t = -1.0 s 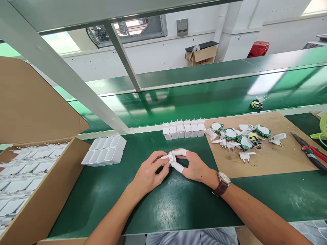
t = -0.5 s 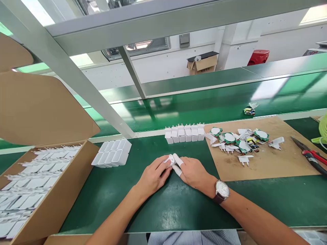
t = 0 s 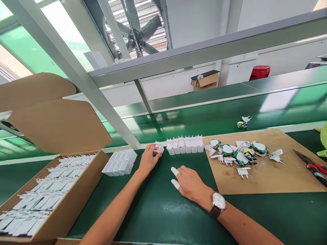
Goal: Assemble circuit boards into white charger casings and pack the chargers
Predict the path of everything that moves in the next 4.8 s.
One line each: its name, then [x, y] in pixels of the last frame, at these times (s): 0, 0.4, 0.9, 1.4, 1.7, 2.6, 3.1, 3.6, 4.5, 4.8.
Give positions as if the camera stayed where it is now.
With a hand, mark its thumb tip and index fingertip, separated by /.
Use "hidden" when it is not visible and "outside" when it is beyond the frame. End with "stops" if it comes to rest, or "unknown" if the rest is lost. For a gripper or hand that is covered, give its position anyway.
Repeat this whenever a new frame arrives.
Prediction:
white charger casing: [125, 167] [125, 167] [125, 167] [125, 167] [125, 164] [164, 170] [163, 173] [164, 173] [166, 175] [167, 174]
circuit board with white plug: [243, 125] [243, 125] [243, 125] [243, 125] [243, 125] [243, 125] [191, 124] [185, 128] [162, 174] [165, 176]
left hand: [161, 151]/[158, 150] [166, 153]/[161, 140] [168, 153]/[164, 137] [166, 157]/[161, 139] [133, 162]/[130, 157] [167, 175]/[166, 170] [167, 179]/[166, 163] [168, 179]/[168, 164] [171, 181]/[170, 165] [171, 182]/[169, 164]
right hand: [175, 180]/[173, 172] [177, 183]/[177, 182] [177, 184]/[178, 183] [177, 182]/[177, 181] [178, 183]/[177, 184] [215, 130]/[209, 128] [204, 123]/[202, 120] [195, 133]/[196, 130] [185, 175]/[184, 162] [196, 177]/[185, 164]

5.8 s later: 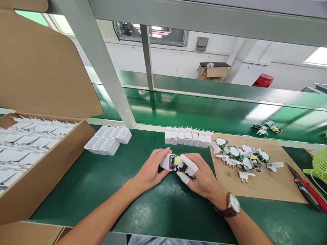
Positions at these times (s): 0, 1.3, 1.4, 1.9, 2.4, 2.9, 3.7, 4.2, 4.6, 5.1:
white charger casing: [167, 162] [175, 164] [172, 165] [178, 166] [177, 164] [176, 162] [177, 162] [178, 162] [172, 161] [175, 162]
circuit board with white plug: [175, 163] [172, 161] [168, 162] [176, 164] [176, 162] [173, 161] [174, 160] [175, 159] [170, 158] hidden
circuit board with white plug: hidden [234, 125] [234, 125] [234, 125] [234, 125] [234, 125] [238, 123] [263, 149] [262, 154] [262, 154]
left hand: [169, 167]/[170, 148] [169, 167]/[172, 152] [169, 167]/[169, 146] [176, 178]/[166, 145] [171, 167]/[173, 151] [168, 164]/[167, 154] unknown
right hand: [183, 171]/[179, 156] [180, 172]/[174, 163] [176, 175]/[170, 165] [183, 168]/[176, 165] [182, 171]/[175, 162] [192, 154]/[187, 146] [242, 131]/[235, 123] [255, 153]/[245, 145] [177, 169]/[171, 162] [181, 159]/[176, 155]

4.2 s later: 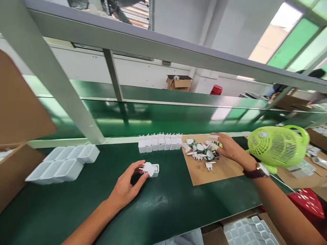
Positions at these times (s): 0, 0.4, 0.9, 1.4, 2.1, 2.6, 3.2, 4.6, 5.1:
white charger casing: [153, 171] [147, 171] [150, 171] [151, 176] [153, 173] [150, 175] [148, 175] [130, 143] [137, 144]
left hand: [145, 174]/[143, 163] [141, 173]/[140, 162] [152, 185]/[145, 162] [153, 188]/[148, 165] [153, 188]/[147, 165] [148, 181]/[150, 166] [148, 181]/[152, 173] [134, 148]/[132, 143] [146, 148]/[148, 142]
right hand: [213, 147]/[206, 142] [153, 178]/[147, 173] [156, 166]/[151, 164] [153, 171]/[148, 174] [155, 177]/[155, 167] [148, 187]/[152, 162] [149, 185]/[150, 161] [153, 185]/[147, 167] [152, 186]/[146, 177]

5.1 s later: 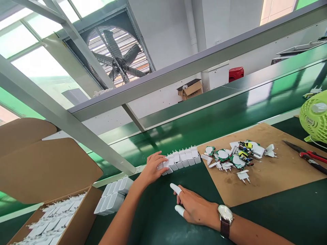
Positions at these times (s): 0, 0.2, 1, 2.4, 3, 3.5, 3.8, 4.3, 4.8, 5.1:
white charger casing: [126, 185] [126, 185] [126, 185] [125, 188] [168, 187] [167, 188] [168, 190] [167, 193] [170, 192] [164, 193]
circuit board with white plug: [209, 150] [209, 150] [209, 150] [209, 150] [209, 150] [208, 147] [202, 156] [193, 192] [175, 184] [171, 189]
left hand: [167, 168]/[168, 161] [169, 167]/[168, 163] [177, 163]/[177, 157] [127, 194]/[127, 193] [172, 193]/[171, 194] [171, 197]/[173, 192] [173, 198]/[174, 189] [172, 198]/[171, 183] [179, 201]/[170, 178] [173, 198]/[165, 178]
right hand: [181, 209]/[173, 199] [180, 209]/[174, 201] [180, 209]/[173, 195] [181, 210]/[172, 200] [216, 156]/[213, 156] [209, 146]/[209, 142] [200, 154]/[202, 148] [204, 200]/[190, 180] [188, 188]/[177, 169] [184, 194]/[172, 178]

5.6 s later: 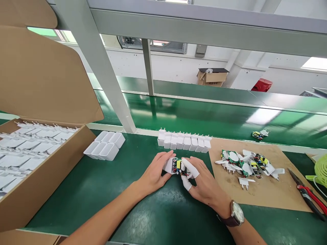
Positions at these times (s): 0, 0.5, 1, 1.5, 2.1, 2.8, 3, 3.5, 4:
white charger casing: [170, 165] [171, 166] [172, 166] [176, 166] [173, 170] [174, 170] stops
circuit board with white plug: [178, 166] [180, 166] [182, 165] [178, 167] [170, 167] [166, 169] [168, 169] [170, 168] [171, 167]
left hand: [170, 171]/[173, 151] [171, 172]/[175, 153] [173, 172]/[176, 152] [173, 175]/[179, 158] [171, 164]/[172, 148] [171, 169]/[175, 155] [177, 178]/[172, 152] [171, 168]/[173, 155] [170, 167]/[174, 161]
right hand: [189, 175]/[182, 159] [190, 177]/[182, 159] [189, 176]/[183, 158] [192, 168]/[184, 161] [181, 175]/[176, 167] [180, 179]/[171, 169] [181, 177]/[173, 169] [181, 175]/[174, 165] [180, 176]/[173, 166]

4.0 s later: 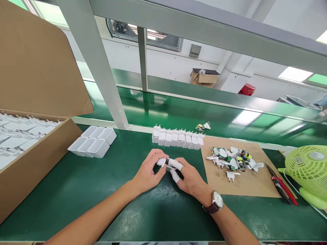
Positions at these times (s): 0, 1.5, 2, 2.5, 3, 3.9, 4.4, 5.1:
circuit board with white plug: [201, 127] [179, 127] [226, 126] [242, 154] [240, 162] stops
left hand: [164, 163]/[169, 158] [161, 164]/[167, 158] [164, 164]/[168, 155] [166, 164]/[168, 155] [166, 168]/[168, 157] [170, 172]/[164, 147] [176, 181]/[174, 159] [175, 181]/[172, 159]
right hand: [174, 172]/[167, 163] [189, 130]/[185, 128] [231, 125]/[226, 124] [248, 163]/[236, 155] [175, 173]/[169, 162] [178, 166]/[175, 159] [175, 167]/[172, 168] [176, 166]/[173, 166]

